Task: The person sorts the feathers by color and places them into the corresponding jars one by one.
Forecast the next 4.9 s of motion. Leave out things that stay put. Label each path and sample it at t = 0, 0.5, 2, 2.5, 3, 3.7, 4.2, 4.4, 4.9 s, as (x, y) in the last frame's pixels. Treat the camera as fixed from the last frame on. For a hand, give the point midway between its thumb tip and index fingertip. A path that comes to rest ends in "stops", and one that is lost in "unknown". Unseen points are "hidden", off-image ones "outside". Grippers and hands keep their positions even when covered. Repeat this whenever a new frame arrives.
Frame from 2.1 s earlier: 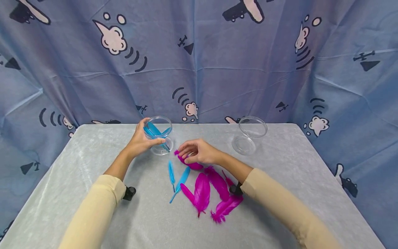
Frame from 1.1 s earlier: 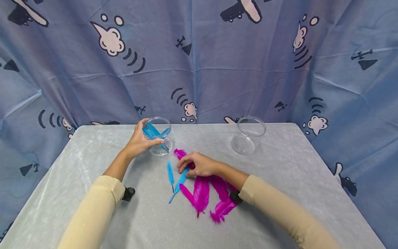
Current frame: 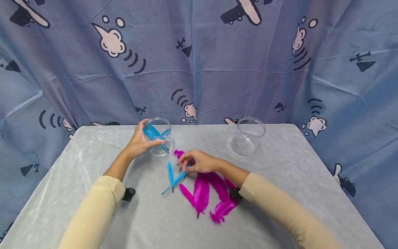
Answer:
larger blue feather: (177, 181) (175, 156) (164, 125) (161, 131) (156, 131) stops
right hand: (189, 168) (190, 149) (180, 119) (172, 123) (167, 126) (180, 142) (179, 169) (178, 172) (178, 176)

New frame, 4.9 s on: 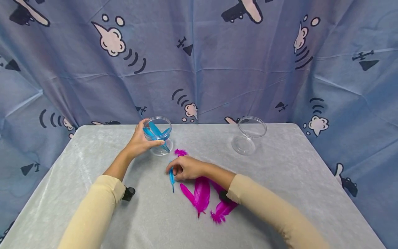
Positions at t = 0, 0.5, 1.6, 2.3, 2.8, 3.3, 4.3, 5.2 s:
small blue feather: (172, 176) (172, 177) (163, 172) (153, 126) (156, 120) (159, 132) hidden hidden
right hand: (178, 176) (179, 177) (171, 169) (163, 125) (163, 117) (165, 120) (222, 110) (254, 122)

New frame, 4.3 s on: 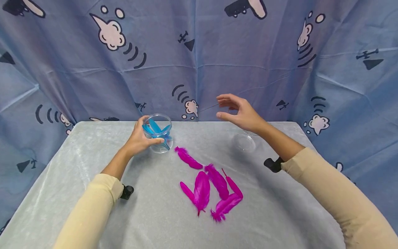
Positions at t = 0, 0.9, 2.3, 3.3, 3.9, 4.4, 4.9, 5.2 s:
curved fluffy magenta feather: (188, 159) (188, 159) (188, 159) (192, 160) (195, 160) (196, 158) (208, 145) (219, 138)
left hand: (162, 127) (163, 127) (197, 140) (194, 154) (191, 155) (192, 156) (204, 146) (213, 138)
right hand: (224, 108) (255, 121) (259, 125) stops

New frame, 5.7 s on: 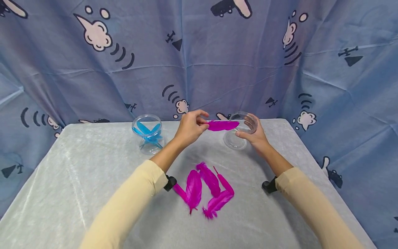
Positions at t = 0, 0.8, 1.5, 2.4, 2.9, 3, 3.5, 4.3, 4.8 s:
curved fluffy magenta feather: (222, 125) (235, 119) (240, 120) (236, 140) stops
left hand: (216, 121) (231, 116) (239, 115) (252, 119) (226, 132) (218, 135) (195, 160) (186, 181) (184, 182)

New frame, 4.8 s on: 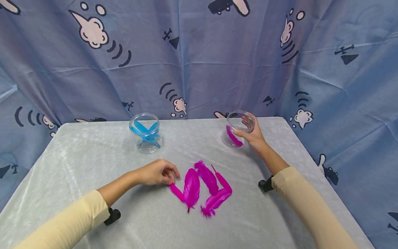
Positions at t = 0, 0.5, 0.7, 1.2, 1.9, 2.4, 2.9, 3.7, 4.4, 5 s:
narrow magenta feather: (177, 192) (172, 190) (173, 183) (192, 159) (220, 128) (231, 121) (233, 113) (239, 126) (236, 138) (236, 138)
left hand: (182, 181) (177, 174) (178, 168) (194, 147) (217, 118) (229, 111) (231, 104) (242, 117) (235, 132) (208, 157)

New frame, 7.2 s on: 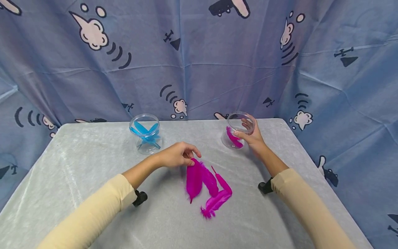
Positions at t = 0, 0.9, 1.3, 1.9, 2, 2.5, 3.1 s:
broad magenta feather: (195, 179) (217, 132) (223, 118) (235, 111) (237, 112) (235, 119) (240, 126)
left hand: (204, 161) (217, 118) (221, 107) (232, 104) (233, 104) (236, 110) (241, 119)

